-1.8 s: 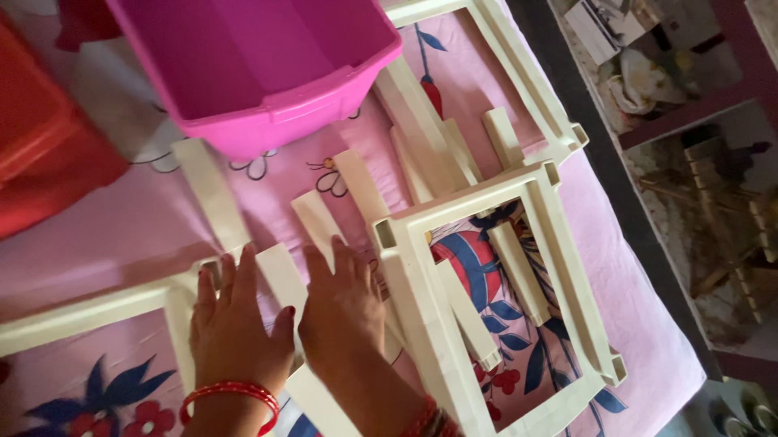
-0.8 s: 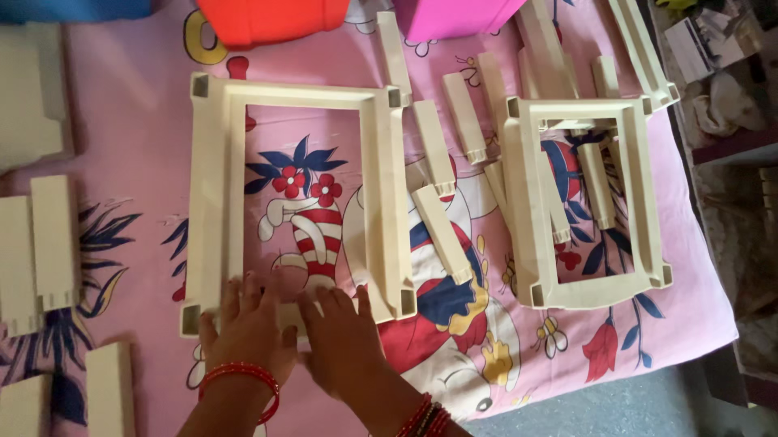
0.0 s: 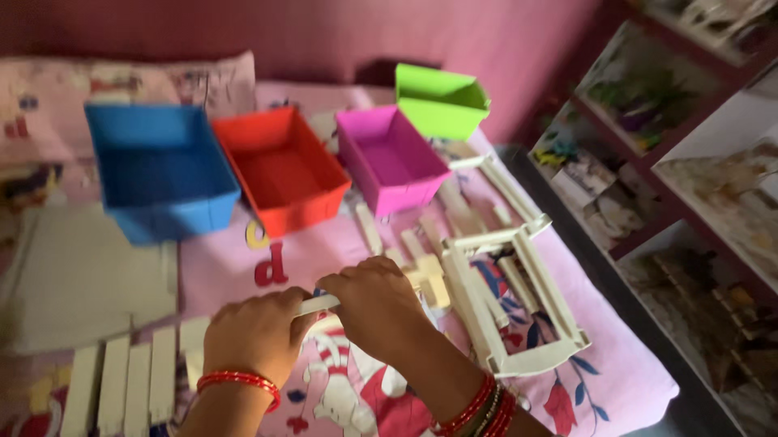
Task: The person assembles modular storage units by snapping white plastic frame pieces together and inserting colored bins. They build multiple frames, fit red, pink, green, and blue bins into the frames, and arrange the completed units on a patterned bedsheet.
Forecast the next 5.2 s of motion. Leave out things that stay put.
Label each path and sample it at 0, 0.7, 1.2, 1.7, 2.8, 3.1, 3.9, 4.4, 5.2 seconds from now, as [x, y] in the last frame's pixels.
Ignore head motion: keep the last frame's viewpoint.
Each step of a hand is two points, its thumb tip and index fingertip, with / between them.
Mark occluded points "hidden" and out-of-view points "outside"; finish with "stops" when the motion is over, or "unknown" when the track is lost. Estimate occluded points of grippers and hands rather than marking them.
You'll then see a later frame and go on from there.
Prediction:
large white rectangular plastic frame: [319, 313] [382, 278] [444, 264] [491, 297] [458, 299] [483, 286] [378, 225] [351, 147] [327, 230]
left hand: [311, 314]/[295, 313] [273, 257]/[267, 284] [270, 251]/[278, 256] [351, 200]/[263, 205] [440, 284]/[351, 206] [377, 307]/[319, 265] [307, 216]/[236, 278] [260, 154]/[251, 233] [320, 183]/[321, 224]
right hand: [342, 310]/[323, 287] [424, 272]/[442, 137] [506, 165]/[547, 6] [479, 228]/[427, 148] [482, 246]/[423, 209] [572, 240]/[541, 169] [505, 258]/[505, 142] [482, 313]/[469, 220] [408, 359]/[410, 306]

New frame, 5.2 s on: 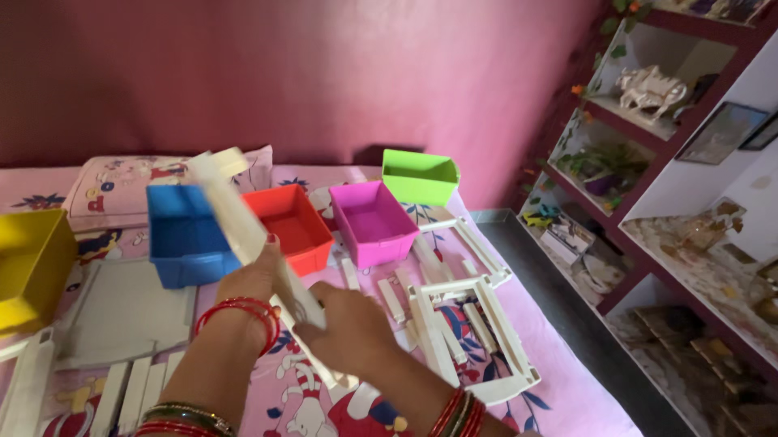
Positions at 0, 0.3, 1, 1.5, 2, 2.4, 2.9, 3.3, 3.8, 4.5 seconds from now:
large white rectangular plastic frame: [270, 267] [282, 283] [258, 299] [261, 300] [271, 317] [275, 348] [291, 365] [292, 368] [289, 356] [289, 356]
left hand: [270, 239]/[279, 269] [254, 289]/[232, 297] [272, 378]/[270, 337] [304, 357]/[301, 329] [322, 380]/[313, 353] [329, 408]/[319, 380] [344, 424]/[333, 397] [344, 427]/[335, 399] [283, 382]/[245, 369] [212, 369]/[132, 351]
right hand: [297, 336]/[310, 311] [301, 308]/[309, 300] [322, 288]/[320, 298] [324, 343]/[305, 315] [340, 358]/[322, 344] [335, 377]/[325, 367] [354, 402]/[341, 390] [360, 411]/[343, 396] [296, 373]/[290, 340] [236, 401]/[209, 356]

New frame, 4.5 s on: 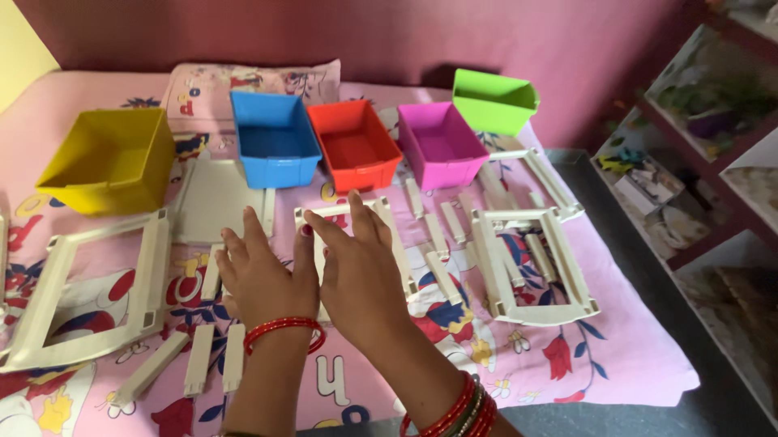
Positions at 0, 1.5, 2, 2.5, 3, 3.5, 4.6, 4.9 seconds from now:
left hand: [308, 232]/[246, 210] [331, 304]/[255, 273] [288, 236]/[232, 210] [319, 193]/[277, 174] [338, 164]/[304, 143] [353, 171]/[326, 147] [383, 223]/[367, 204] [388, 237]/[376, 219]
right hand: [331, 256]/[310, 216] [377, 333]/[356, 282] [318, 254]/[298, 211] [341, 200]/[329, 170] [348, 163]/[344, 140] [371, 169]/[367, 150] [390, 217]/[386, 202] [390, 227]/[386, 210]

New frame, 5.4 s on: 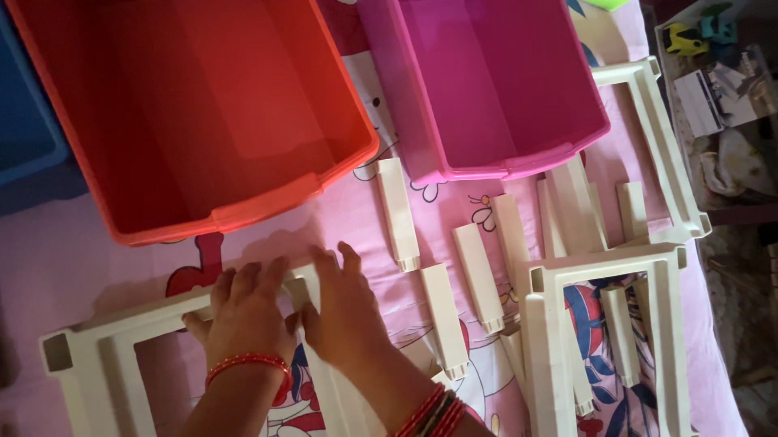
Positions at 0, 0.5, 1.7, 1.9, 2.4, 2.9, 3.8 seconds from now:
short white hollow plastic post: [397, 214] [397, 214] [373, 219] [372, 247] [353, 295] [338, 266] [327, 264]
left hand: [297, 321]/[280, 260] [303, 318]/[287, 262] [340, 325]/[313, 259] [344, 326]/[311, 253] [334, 317]/[303, 243] [333, 313]/[309, 235] [332, 313]/[307, 244]
right hand: [307, 315]/[314, 250] [307, 312]/[321, 247] [368, 256]/[387, 214] [356, 273]/[360, 231] [344, 313]/[341, 272] [332, 294]/[317, 253] [320, 287]/[310, 252]

